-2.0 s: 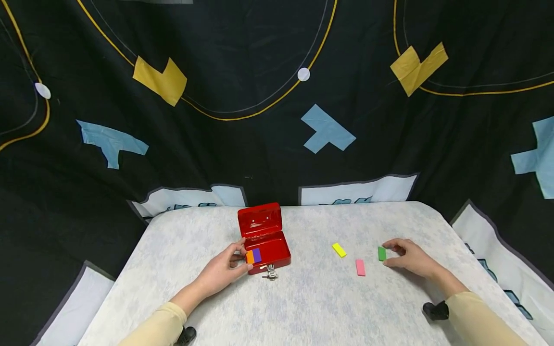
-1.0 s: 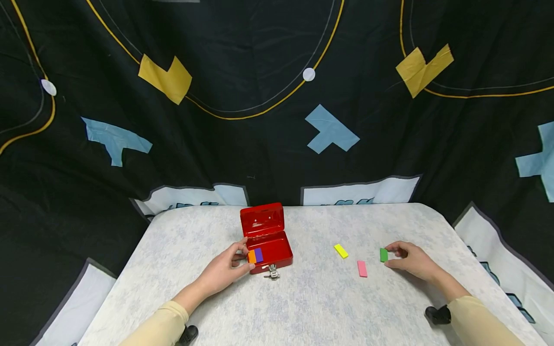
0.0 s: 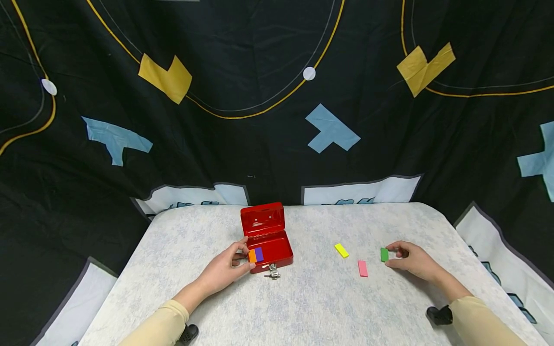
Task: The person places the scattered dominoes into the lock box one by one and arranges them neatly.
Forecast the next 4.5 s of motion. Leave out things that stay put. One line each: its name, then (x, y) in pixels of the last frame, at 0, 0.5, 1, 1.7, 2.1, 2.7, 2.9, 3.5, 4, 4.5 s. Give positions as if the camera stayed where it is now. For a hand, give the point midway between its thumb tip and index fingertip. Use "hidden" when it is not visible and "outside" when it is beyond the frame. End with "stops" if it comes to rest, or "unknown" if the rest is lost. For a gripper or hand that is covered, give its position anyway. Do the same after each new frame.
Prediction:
green domino: (384, 255) (384, 254) (382, 249) (360, 240) (349, 239) (330, 237) (325, 237) (312, 239) (304, 241) (294, 242)
right hand: (377, 254) (376, 255) (375, 249) (354, 241) (343, 240) (324, 238) (319, 238) (307, 239) (298, 241) (290, 242)

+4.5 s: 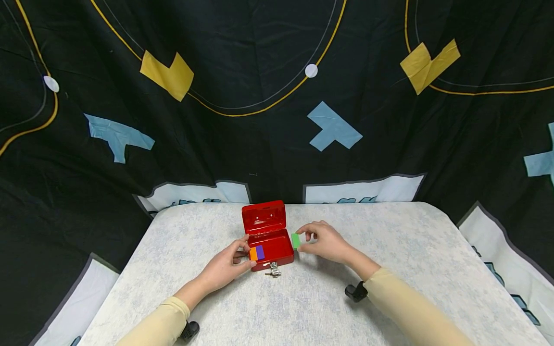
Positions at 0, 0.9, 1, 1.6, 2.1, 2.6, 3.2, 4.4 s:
green domino: (295, 240) (283, 241) (281, 242) (274, 242) (270, 242) (266, 245) (267, 248) (267, 250)
right hand: (291, 240) (278, 241) (276, 241) (269, 241) (266, 242) (262, 245) stops

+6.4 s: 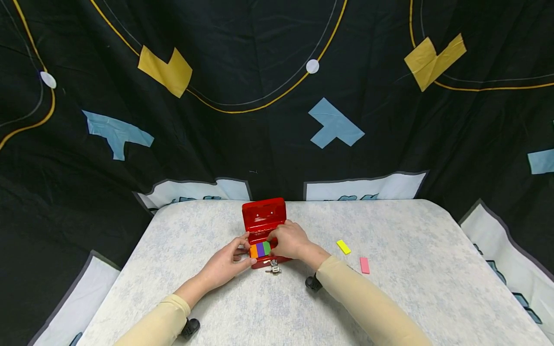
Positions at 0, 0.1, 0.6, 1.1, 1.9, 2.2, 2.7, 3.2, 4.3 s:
right hand: (262, 247) (262, 246) (264, 239) (278, 234) (309, 228) (320, 234) (339, 247) (353, 255) (357, 264)

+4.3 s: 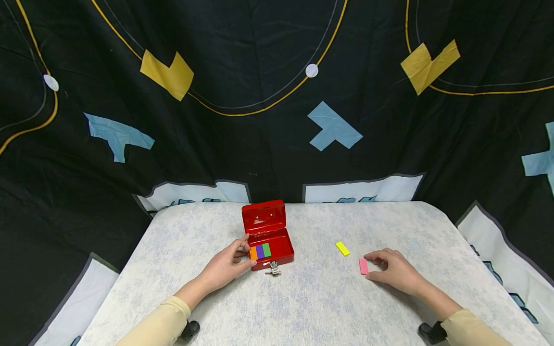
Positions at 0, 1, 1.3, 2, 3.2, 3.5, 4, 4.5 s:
pink domino: (364, 266) (364, 267) (364, 267) (364, 267) (363, 266) (362, 263) (361, 259) (356, 251)
right hand: (357, 266) (356, 267) (356, 267) (356, 266) (357, 266) (356, 263) (354, 258) (349, 250)

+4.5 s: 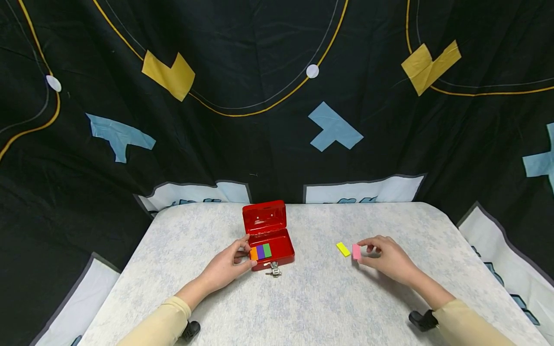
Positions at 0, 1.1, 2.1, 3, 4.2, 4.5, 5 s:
pink domino: (357, 252) (331, 246) (305, 243) (291, 243) (276, 244) stops
right hand: (350, 251) (325, 246) (300, 242) (287, 242) (271, 243) stops

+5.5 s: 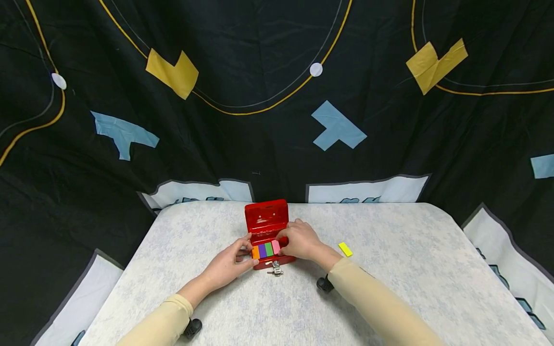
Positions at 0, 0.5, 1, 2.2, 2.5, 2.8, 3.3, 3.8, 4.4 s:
right hand: (272, 245) (272, 246) (272, 246) (271, 247) (270, 245) (271, 242) (279, 238) (291, 237) (303, 238)

